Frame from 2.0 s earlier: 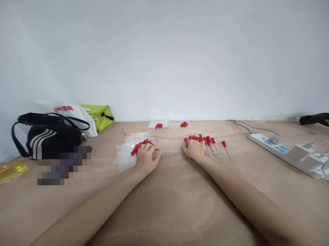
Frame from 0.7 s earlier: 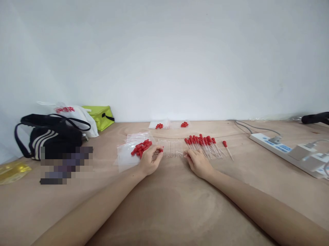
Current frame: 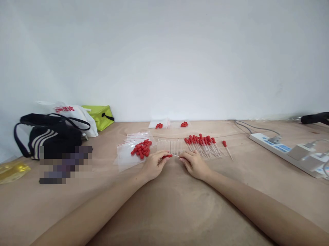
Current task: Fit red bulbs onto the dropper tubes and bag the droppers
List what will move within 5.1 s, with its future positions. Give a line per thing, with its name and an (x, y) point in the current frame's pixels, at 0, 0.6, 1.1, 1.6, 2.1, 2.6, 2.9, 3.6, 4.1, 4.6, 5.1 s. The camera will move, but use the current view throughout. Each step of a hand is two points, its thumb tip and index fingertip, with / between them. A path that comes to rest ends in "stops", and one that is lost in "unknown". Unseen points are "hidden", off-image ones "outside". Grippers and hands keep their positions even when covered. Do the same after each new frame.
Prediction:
red rubber bulb: (168, 156) (168, 162) (167, 162) (171, 149) (190, 138) hidden hidden hidden hidden hidden hidden
red rubber bulb: hidden hidden hidden hidden hidden hidden (141, 144) (147, 143) (165, 163) stops
clear dropper tube: hidden hidden hidden hidden hidden hidden hidden (183, 152) (177, 157) (175, 162) (175, 162)
left hand: (168, 158)/(172, 157) (170, 162)/(173, 163) (171, 163)/(172, 164) (167, 157)/(166, 149) (164, 157)/(164, 151) (142, 143)/(140, 142) (147, 143)/(141, 142) (153, 141)/(152, 142) (169, 165)/(171, 163) (169, 162)/(171, 162) (170, 164)/(171, 165)
right hand: (181, 159)/(179, 161) (182, 161)/(180, 164) (178, 161)/(177, 166) (182, 153)/(182, 155) (190, 143)/(193, 143) (181, 146)/(184, 148) (181, 145)/(184, 148) (186, 155)/(189, 158) (182, 158)/(180, 159) (180, 162)/(178, 164) (180, 161)/(178, 165)

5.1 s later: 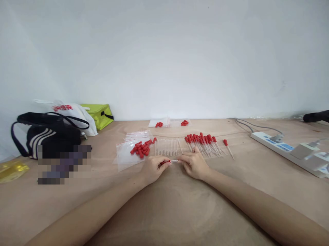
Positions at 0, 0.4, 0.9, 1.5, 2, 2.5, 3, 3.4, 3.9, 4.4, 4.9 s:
red rubber bulb: (167, 162) (166, 164) (167, 161) (165, 164) (191, 134) (192, 136) hidden hidden hidden hidden hidden
clear dropper tube: (175, 161) (174, 163) (176, 160) (174, 163) (196, 144) hidden hidden hidden hidden hidden hidden
red rubber bulb: (154, 140) (154, 140) (154, 140) (154, 140) (154, 140) (154, 140) (155, 139) (155, 137) (164, 157) (164, 157) (166, 162)
clear dropper tube: (180, 146) (180, 146) (180, 146) (180, 146) (180, 146) (180, 146) (179, 141) (180, 137) (173, 155) (172, 155) (172, 162)
left hand: (170, 163)/(171, 164) (172, 165)/(170, 166) (169, 164)/(170, 160) (170, 165)/(171, 166) (164, 161)/(167, 154) (160, 152)/(159, 154) (157, 139)/(153, 139) (156, 133)/(155, 130) (166, 161)/(162, 159) (166, 161)/(165, 156) (168, 164)/(170, 167)
right hand: (180, 161)/(179, 164) (177, 163)/(177, 168) (180, 161)/(179, 163) (178, 162)/(177, 167) (195, 143)/(194, 144) (192, 143)/(193, 144) (182, 145)/(182, 142) (183, 145)/(182, 142) (181, 158)/(177, 158) (178, 159)/(175, 159) (180, 161)/(176, 164)

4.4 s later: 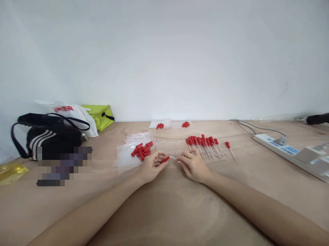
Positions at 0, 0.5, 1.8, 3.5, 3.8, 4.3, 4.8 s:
red rubber bulb: (166, 159) (168, 165) (193, 138) hidden hidden hidden hidden
clear dropper tube: (174, 158) (174, 165) (197, 147) hidden hidden hidden hidden
red rubber bulb: hidden hidden hidden hidden hidden (151, 130) (167, 160)
left hand: (168, 164)/(167, 159) (170, 167)/(171, 170) (168, 165)/(170, 156) unknown
right hand: (180, 162)/(176, 162) (182, 164)/(178, 167) (196, 143)/(197, 141) (184, 146)/(184, 145) (179, 145)/(180, 144) (181, 147)/(180, 145) (186, 161)/(181, 161)

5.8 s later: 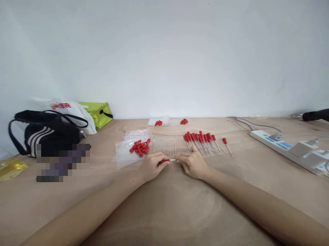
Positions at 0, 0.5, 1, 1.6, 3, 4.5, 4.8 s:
red rubber bulb: (166, 161) (164, 162) (164, 161) (182, 136) stops
clear dropper tube: (174, 160) (175, 160) (174, 160) hidden (187, 145) stops
red rubber bulb: hidden hidden hidden hidden (160, 149) (166, 164) (166, 165)
clear dropper tube: hidden hidden hidden hidden (182, 147) (175, 163) (175, 164)
left hand: (169, 162)/(170, 163) (169, 163)/(169, 163) (169, 163)/(170, 163) (165, 159)/(165, 154) (163, 151)/(162, 150) (171, 166)/(171, 166) (171, 167)/(171, 168)
right hand: (180, 160)/(177, 163) (181, 160)/(180, 163) (178, 161)/(178, 164) (185, 144)/(184, 141) (187, 150)/(182, 149) (182, 163)/(180, 166) (179, 164)/(180, 169)

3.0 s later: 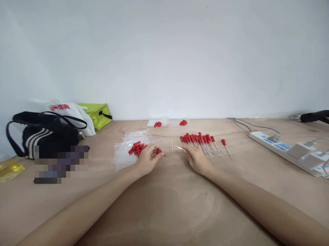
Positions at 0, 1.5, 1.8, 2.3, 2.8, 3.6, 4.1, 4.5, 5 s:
red rubber bulb: (159, 150) (165, 166) (165, 167) (166, 161) (180, 139) hidden hidden (179, 139) (179, 139)
clear dropper tube: (181, 148) (174, 165) (174, 166) (174, 161) hidden hidden hidden (183, 147) (183, 147)
red rubber bulb: hidden hidden hidden hidden hidden hidden (135, 137) (171, 162) (169, 160)
clear dropper tube: hidden hidden hidden hidden hidden hidden (172, 142) (187, 153) (179, 157)
left hand: (162, 153)/(161, 151) (170, 168)/(170, 168) (170, 169)/(170, 170) (168, 163)/(170, 160) (165, 162)/(166, 157) (133, 140)/(131, 144) (133, 139)/(131, 141) (166, 161)/(166, 161) (171, 161)/(172, 163)
right hand: (186, 152)/(181, 151) (181, 164)/(179, 168) (179, 166)/(179, 171) (178, 162)/(179, 165) (183, 144)/(183, 141) (171, 145)/(173, 146) (173, 142)/(175, 145) (188, 153)/(186, 155) (185, 159)/(183, 161)

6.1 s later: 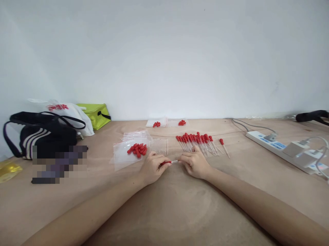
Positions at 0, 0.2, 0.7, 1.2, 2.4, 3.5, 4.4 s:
red rubber bulb: (168, 162) (166, 163) (166, 165) (176, 143) (170, 139) hidden (178, 139)
clear dropper tube: (175, 161) (175, 162) (174, 164) (182, 149) hidden hidden (181, 148)
red rubber bulb: hidden hidden hidden hidden (136, 142) (141, 140) (167, 158)
left hand: (171, 163)/(171, 165) (171, 164)/(171, 165) (172, 166)/(171, 168) (167, 162)/(166, 148) (142, 142)/(141, 140) (140, 138)/(139, 142) (169, 160)/(170, 161)
right hand: (182, 161)/(179, 163) (181, 162)/(179, 165) (177, 164)/(175, 167) (183, 152)/(182, 153) (173, 144)/(174, 143) (166, 143)/(167, 145) (184, 155)/(182, 157)

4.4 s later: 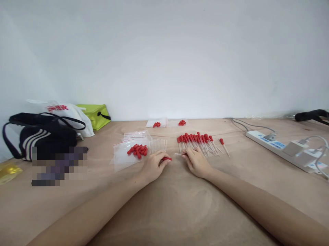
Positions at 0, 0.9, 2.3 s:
red rubber bulb: (168, 159) (170, 161) (179, 139)
clear dropper tube: (179, 154) (176, 161) hidden
right hand: (184, 155)/(183, 157) (181, 159)/(180, 163) (181, 142)/(181, 141)

